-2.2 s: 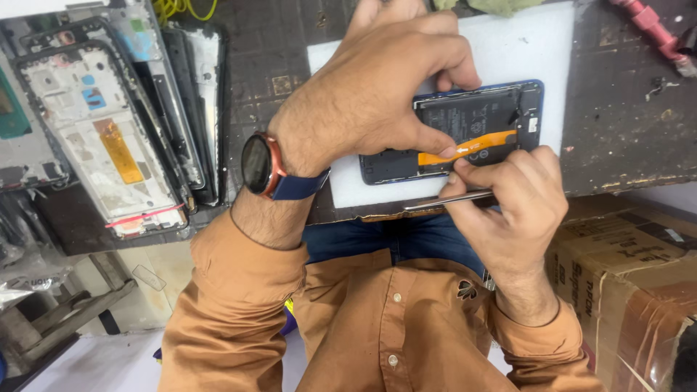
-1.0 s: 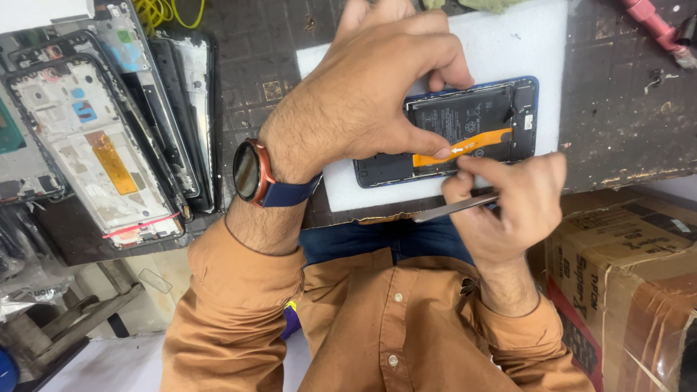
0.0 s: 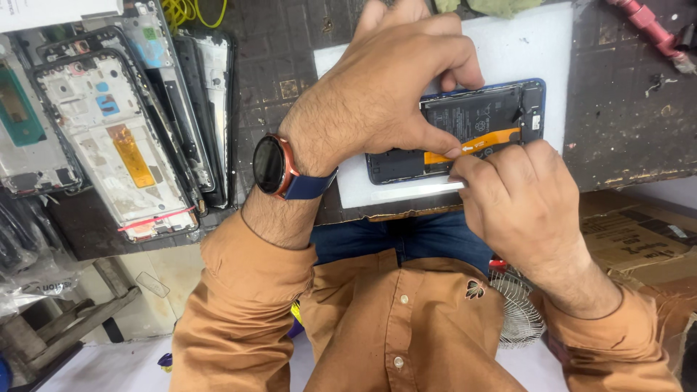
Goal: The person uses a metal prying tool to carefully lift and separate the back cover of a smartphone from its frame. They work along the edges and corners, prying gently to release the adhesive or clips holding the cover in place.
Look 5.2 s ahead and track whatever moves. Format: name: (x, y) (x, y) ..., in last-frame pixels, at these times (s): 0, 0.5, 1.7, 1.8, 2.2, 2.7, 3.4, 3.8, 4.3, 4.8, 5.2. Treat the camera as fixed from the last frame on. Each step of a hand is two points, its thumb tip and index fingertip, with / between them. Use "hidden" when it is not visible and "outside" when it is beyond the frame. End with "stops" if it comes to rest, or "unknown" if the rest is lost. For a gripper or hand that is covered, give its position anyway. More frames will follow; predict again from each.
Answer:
metal tweezers (prying tool): (441, 189) (443, 191) (485, 180) (486, 185) (489, 196) (471, 207) (442, 192) (441, 196) (500, 210) (470, 174) (464, 174)
left hand: (455, 159)/(463, 91) (460, 154)/(466, 87) (464, 156)/(474, 88) (462, 156)/(474, 88) (467, 155)/(474, 87) stops
right hand: (473, 178)/(464, 167) (472, 174)/(468, 167) (464, 175)/(489, 180) (465, 174)/(487, 184) (479, 169)/(487, 193) (456, 179)/(475, 168) (472, 180)/(469, 158) (463, 171)/(474, 158) (503, 176)/(512, 178) (467, 176)/(489, 177) (473, 160)/(495, 166)

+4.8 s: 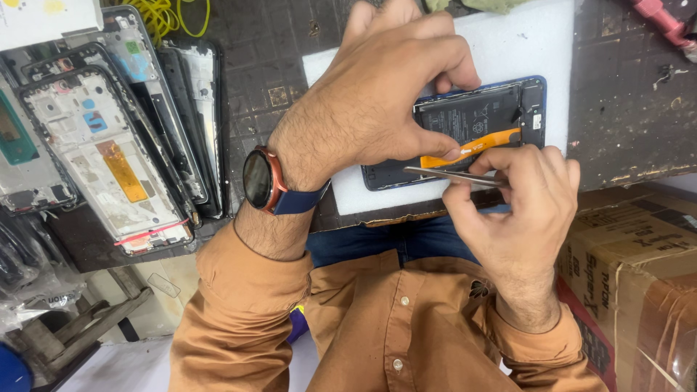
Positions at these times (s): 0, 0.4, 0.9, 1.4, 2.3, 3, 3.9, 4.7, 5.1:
blue smartphone with exposed battery and orange cable: (454, 133) (454, 132) (455, 132) (457, 132) (456, 133) (455, 132) (460, 125) (466, 118) (464, 117)
metal tweezers (prying tool): (463, 177) (458, 177) (454, 217) (436, 197) (449, 200) (637, 222) (618, 252) (623, 258) (632, 256)
left hand: (455, 154)/(463, 91) (456, 154)/(461, 91) (454, 153)/(462, 91) (456, 157)/(463, 92) (459, 154)/(460, 91) (456, 157)/(461, 94) (456, 148)/(469, 84) (458, 147)/(473, 78) (461, 150)/(470, 75)
right hand: (461, 179)/(483, 180) (467, 161)/(490, 168) (449, 180)/(462, 178) (469, 173)/(466, 171) (485, 178)/(485, 180) (606, 171)/(560, 188) (596, 181)/(558, 199) (608, 173)/(564, 198) (617, 178)/(569, 198)

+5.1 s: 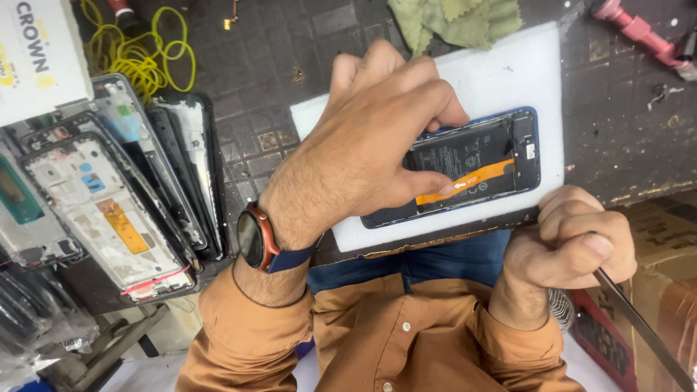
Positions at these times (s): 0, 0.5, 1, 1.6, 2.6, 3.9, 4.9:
blue smartphone with exposed battery and orange cable: (450, 167) (457, 173) (456, 179) (454, 180) (458, 178) (454, 181) (451, 179)
metal tweezers (prying tool): (628, 308) outside (660, 264) (604, 255) (560, 249) (560, 264) (562, 266)
left hand: (450, 197)/(453, 127) (451, 198)/(463, 130) (487, 174)/(485, 137) (488, 171)/(494, 136) (485, 171)/(498, 129) (482, 177)/(500, 133) (481, 174)/(500, 125)
right hand: (609, 230)/(564, 239) (689, 244)/(639, 225) (627, 260)/(603, 207) (570, 223)/(610, 233) (539, 205)/(570, 224) (530, 221)/(560, 234) (534, 215)/(558, 223)

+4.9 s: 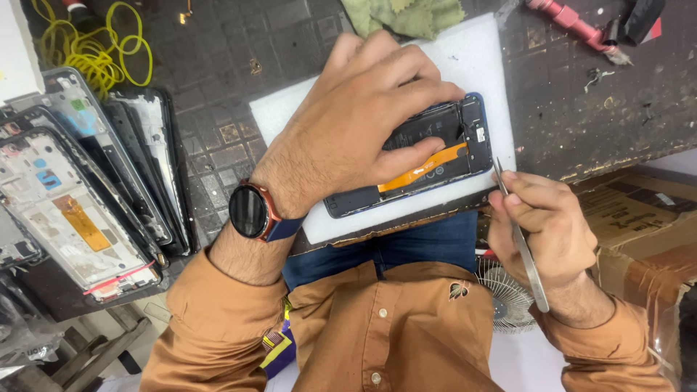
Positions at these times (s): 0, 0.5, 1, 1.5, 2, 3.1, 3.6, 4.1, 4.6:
metal tweezers (prying tool): (519, 234) (523, 232) (527, 237) (510, 225) (539, 232) (523, 212) (519, 209) (536, 212) (523, 209)
right hand: (492, 189)/(513, 194) (493, 185)/(518, 198) (494, 187)/(520, 199) (491, 168)/(507, 191) (498, 183)/(536, 194) (489, 161)/(516, 179) (489, 153)/(510, 164) (496, 158)/(524, 169) (488, 142)/(510, 160)

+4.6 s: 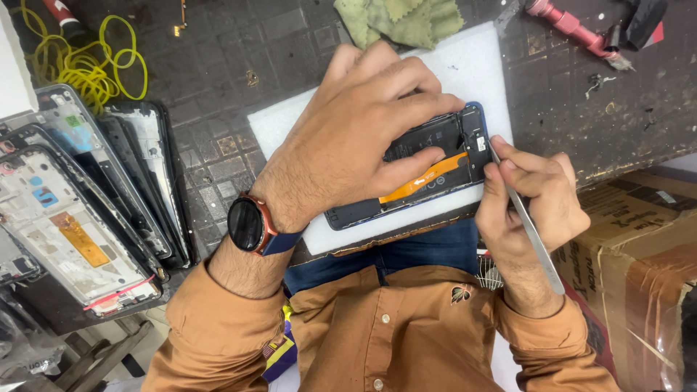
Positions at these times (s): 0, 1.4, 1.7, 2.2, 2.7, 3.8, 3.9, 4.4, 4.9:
metal tweezers (prying tool): (525, 218) (551, 193) (573, 194) (602, 175) (564, 219) (547, 215) stops
left hand: (436, 160)/(456, 108) (455, 130)/(458, 99) (273, 6)/(413, 48) (167, 11)/(269, 43) (324, 67)/(314, 85) (304, 180)/(291, 194) (303, 178)/(289, 194) (293, 191)/(292, 198) (280, 178)/(281, 190)
right hand: (489, 150)/(512, 168) (526, 169)/(557, 162) (545, 183)/(569, 165) (583, 179)/(587, 162) (520, 175)/(554, 179) (501, 168)/(522, 174) stops

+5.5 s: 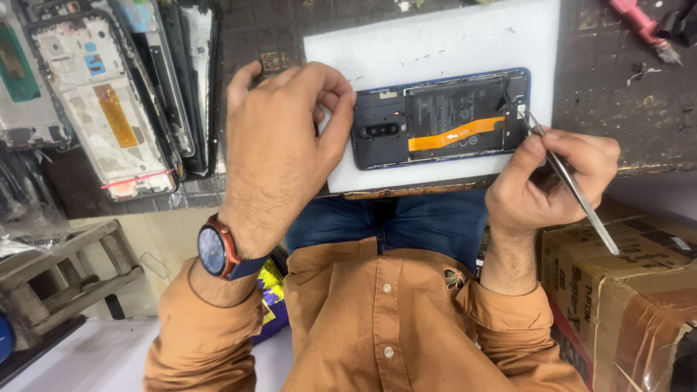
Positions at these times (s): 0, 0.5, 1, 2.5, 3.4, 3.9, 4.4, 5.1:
blue smartphone with exposed battery and orange cable: (440, 119) (436, 120) (434, 119) (442, 128) (395, 56) (426, 72) stops
metal tweezers (prying tool): (572, 183) (566, 180) (557, 183) (561, 191) (569, 196) (633, 229) (659, 86) outside
left hand: (344, 100)/(340, 102) (335, 116)/(324, 113) (329, 87)/(334, 101) (395, 160)/(341, 97) outside (424, 1)/(422, 3) outside/(417, 5) outside
right hand: (538, 134)/(556, 140) (532, 131)/(549, 137) (526, 137)/(547, 143) (533, 140)/(555, 151) (549, 158)/(569, 158) (607, 205)/(583, 166) (603, 55)/(612, 37) outside

